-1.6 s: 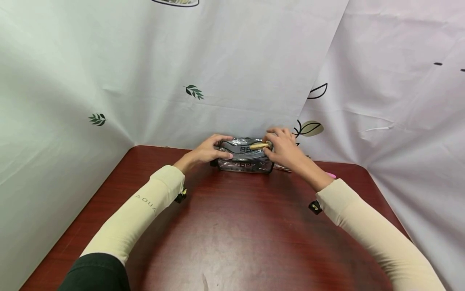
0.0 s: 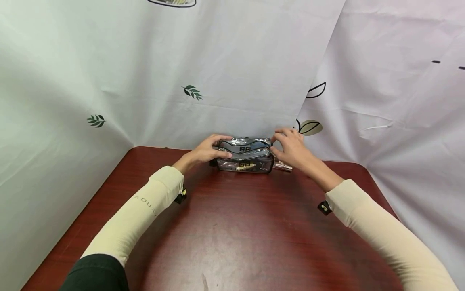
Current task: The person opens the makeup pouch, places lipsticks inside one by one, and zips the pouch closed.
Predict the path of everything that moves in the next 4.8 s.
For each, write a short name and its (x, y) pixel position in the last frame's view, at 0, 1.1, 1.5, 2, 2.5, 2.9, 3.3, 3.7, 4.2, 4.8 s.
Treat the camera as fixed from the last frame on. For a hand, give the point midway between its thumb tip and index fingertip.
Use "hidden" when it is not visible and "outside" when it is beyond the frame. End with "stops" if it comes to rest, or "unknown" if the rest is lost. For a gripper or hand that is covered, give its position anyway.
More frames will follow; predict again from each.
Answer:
bright pink lipstick tube: (326, 173) (326, 173) (326, 173) (326, 173) (326, 173) (325, 173) (325, 173) (323, 170) (322, 163) (309, 159)
right hand: (270, 146) (300, 155) (309, 163) (324, 170) (335, 176) (333, 177) (332, 176) (331, 171) (329, 165) (314, 160)

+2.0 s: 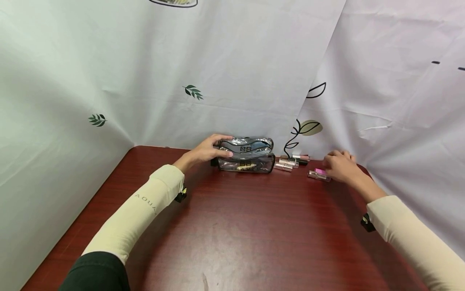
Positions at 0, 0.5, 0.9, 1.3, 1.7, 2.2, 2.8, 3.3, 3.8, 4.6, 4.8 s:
bright pink lipstick tube: (323, 172) (323, 172) (325, 173) (325, 172) (323, 170) (322, 163) (308, 158) (296, 152) (289, 149) (274, 146) (271, 146)
right hand: (324, 170) (335, 176) (332, 177) (331, 176) (331, 171) (329, 165) (314, 160) (302, 155) (295, 153) (279, 149) (276, 149)

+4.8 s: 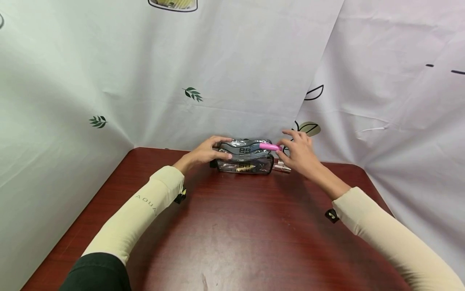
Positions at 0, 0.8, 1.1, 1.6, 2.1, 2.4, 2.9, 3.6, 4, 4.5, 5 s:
bright pink lipstick tube: (270, 147) (262, 147) (261, 146) (256, 147) (245, 165) stops
right hand: (275, 150) (267, 148) (265, 148) (259, 148) (259, 146) (261, 146) (269, 145) (285, 151) (298, 152) (311, 162) (318, 176)

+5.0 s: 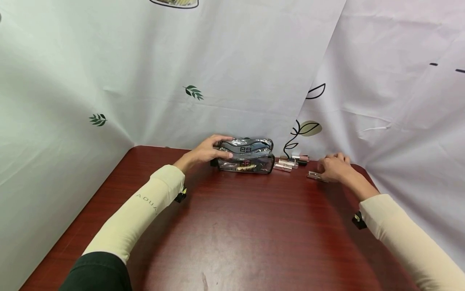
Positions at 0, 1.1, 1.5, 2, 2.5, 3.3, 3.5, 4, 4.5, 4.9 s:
clear and silver lipstick tube: (316, 176) (316, 175) (315, 173) (307, 165) (297, 157) (276, 144) (272, 144) (263, 145) (258, 147) (254, 148)
right hand: (319, 175) (321, 180) (318, 177) (309, 168) (299, 160) (279, 148) (274, 147) (265, 147) (259, 149) (255, 148)

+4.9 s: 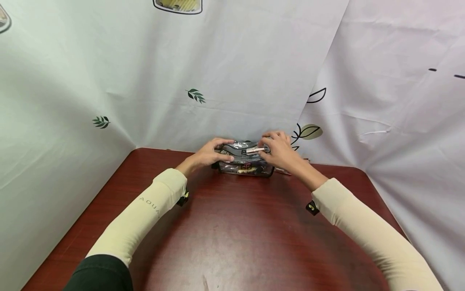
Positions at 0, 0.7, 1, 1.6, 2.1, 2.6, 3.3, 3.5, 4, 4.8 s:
right hand: (256, 151) (252, 152) (250, 151) (253, 150) (257, 149) (267, 147) (284, 153) (290, 155) (300, 161) (308, 161)

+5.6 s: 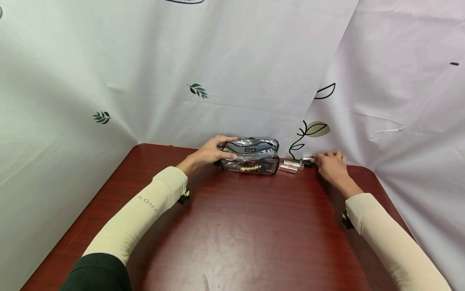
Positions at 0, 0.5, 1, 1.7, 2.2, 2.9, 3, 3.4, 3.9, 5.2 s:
pink lip gloss with silver cap: (310, 159) (317, 161) (321, 161) (314, 155) (301, 149) (293, 146) (292, 145) (288, 142) (278, 140) (263, 146)
right hand: (317, 161) (323, 163) (328, 164) (320, 158) (307, 152) (298, 149) (297, 148) (294, 145) (284, 143) (267, 147)

